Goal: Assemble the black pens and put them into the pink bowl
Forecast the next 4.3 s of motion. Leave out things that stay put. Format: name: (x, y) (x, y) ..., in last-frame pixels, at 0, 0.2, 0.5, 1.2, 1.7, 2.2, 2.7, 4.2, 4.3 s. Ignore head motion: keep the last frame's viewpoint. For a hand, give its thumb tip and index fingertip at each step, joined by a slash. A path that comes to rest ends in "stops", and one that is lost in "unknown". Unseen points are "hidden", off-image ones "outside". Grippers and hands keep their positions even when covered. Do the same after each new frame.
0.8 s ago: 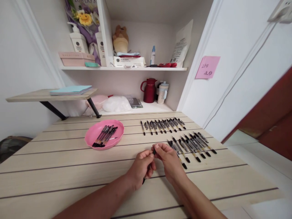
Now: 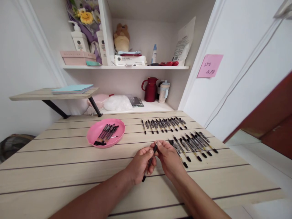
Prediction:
black gel pen: (150, 162) (150, 164) (150, 164) (148, 163) (152, 162) (169, 155) (171, 154) (168, 154) (168, 154)
black gel pen: hidden hidden hidden hidden hidden hidden hidden (148, 168) (152, 174)
clear pen cap with black clip: hidden hidden hidden hidden hidden hidden hidden (156, 155) (160, 162)
small silver pen tip cone: (156, 144) (156, 143) (164, 137) (175, 158) hidden hidden hidden hidden hidden
left hand: (154, 149)/(156, 154) (155, 150)/(156, 154) (155, 151)/(158, 154) (153, 150)/(156, 152) (158, 151)/(157, 151) (166, 147)/(166, 151) (165, 146)/(164, 149) (157, 160)/(154, 162) (160, 168)/(158, 169)
right hand: (157, 142)/(155, 145) (158, 142)/(156, 145) (167, 137)/(166, 138) (178, 158)/(179, 163) (177, 168)/(177, 171) (174, 166)/(171, 165) (173, 162)/(173, 165) (160, 156)/(156, 155) (157, 155)/(156, 159)

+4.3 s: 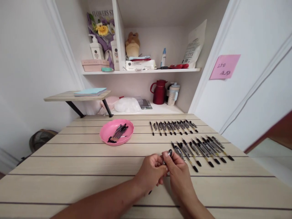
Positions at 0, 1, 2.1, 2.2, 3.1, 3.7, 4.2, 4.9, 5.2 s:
black gel pen: (160, 172) (154, 172) (154, 172) (154, 172) (159, 178) stops
clear pen cap with black clip: (167, 156) (169, 147) (170, 152) stops
small silver pen tip cone: hidden (158, 150) (159, 150) (159, 150) (163, 153) (167, 155) (169, 152) (173, 147) (174, 146)
left hand: (168, 167)/(165, 168) (161, 159)/(161, 158) (161, 158)/(162, 159) (161, 159)/(162, 159) (167, 166)/(166, 169) (166, 163)/(166, 167) (165, 162)/(167, 167) (164, 159)/(167, 165) (165, 161)/(169, 167)
right hand: (165, 154)/(164, 158) (170, 150)/(171, 151) (184, 165)/(188, 171) (184, 166)/(189, 172) (168, 153)/(168, 160) (169, 153)/(167, 158) (168, 154)/(165, 160) (166, 151)/(164, 157) (176, 144)/(173, 145)

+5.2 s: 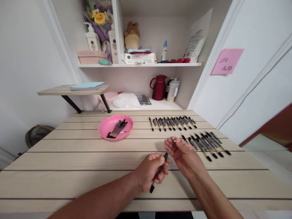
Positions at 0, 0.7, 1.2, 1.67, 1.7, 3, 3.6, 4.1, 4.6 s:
black gel pen: (159, 172) (157, 168) (159, 162) (165, 153) (165, 153) (168, 153) stops
small silver pen tip cone: (174, 141) (175, 154) hidden hidden hidden (175, 154) hidden hidden hidden
left hand: (165, 156)/(169, 162) (162, 154)/(166, 157) (165, 151)/(164, 153) (167, 146)/(165, 145) (167, 146)/(166, 145) (169, 145)/(165, 140) (170, 146)/(165, 140) (171, 146)/(167, 141) (169, 143)/(166, 141)
right hand: (176, 140)/(173, 140) (179, 157)/(176, 158) (181, 159)/(180, 160) (188, 164)/(186, 164) (188, 164)/(186, 165) (179, 156)/(179, 160) (177, 156)/(177, 159) (177, 155)/(178, 159) (185, 159)/(184, 162)

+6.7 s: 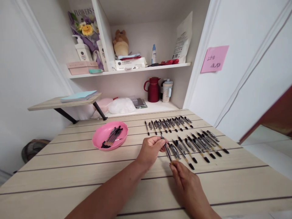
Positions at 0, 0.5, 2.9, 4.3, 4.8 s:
black gel pen: (167, 151) (168, 157) (163, 156) stops
black gel pen: hidden hidden (164, 172) (155, 168) (144, 161)
clear pen cap with black clip: hidden hidden (171, 163) (177, 147) (161, 149)
small silver pen tip cone: hidden hidden hidden (160, 150) (147, 140)
left hand: (166, 140)/(169, 143) (163, 141)/(166, 144) (166, 180)/(170, 176) (157, 168)/(159, 159) (147, 156)/(149, 150)

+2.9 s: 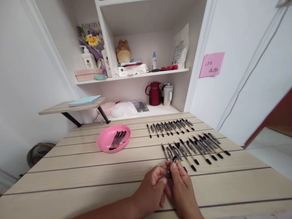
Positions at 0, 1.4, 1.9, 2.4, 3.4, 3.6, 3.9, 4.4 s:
black gel pen: (167, 173) (158, 169) (147, 162) (147, 162) (150, 163) (152, 167) (158, 171) (159, 172)
clear pen cap with black clip: (173, 163) (179, 148) (164, 150) (157, 148) (160, 152) stops
small silver pen tip cone: hidden (163, 152) (150, 142) (151, 143) (153, 145) (157, 148) (166, 156) (167, 159)
left hand: (169, 181)/(173, 177) (160, 169)/(162, 161) (150, 157)/(152, 151) (150, 157)/(153, 153) (153, 159)/(156, 156) (155, 162)/(159, 160) (163, 173)/(164, 168) (163, 171)/(163, 171)

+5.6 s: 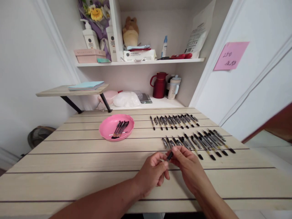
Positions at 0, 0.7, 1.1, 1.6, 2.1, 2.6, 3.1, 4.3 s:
black gel pen: (164, 163) (163, 162) (153, 155) (159, 153) (161, 153) (165, 153) (168, 153) (167, 148)
small silver pen tip cone: (173, 151) (176, 141) (170, 147) hidden hidden hidden hidden hidden
left hand: (169, 162)/(170, 163) (166, 157)/(168, 160) (160, 147)/(160, 148) (161, 146)/(160, 144) (162, 145)/(160, 141) (163, 143)/(161, 139) (164, 143)/(162, 139) (124, 128)/(120, 131)
right hand: (175, 148)/(172, 151) (179, 140)/(175, 139) (173, 151)/(170, 152) (172, 152)/(170, 154) (176, 153)/(174, 155) (184, 160)/(181, 160) (184, 161)/(180, 162) (161, 175)/(155, 166)

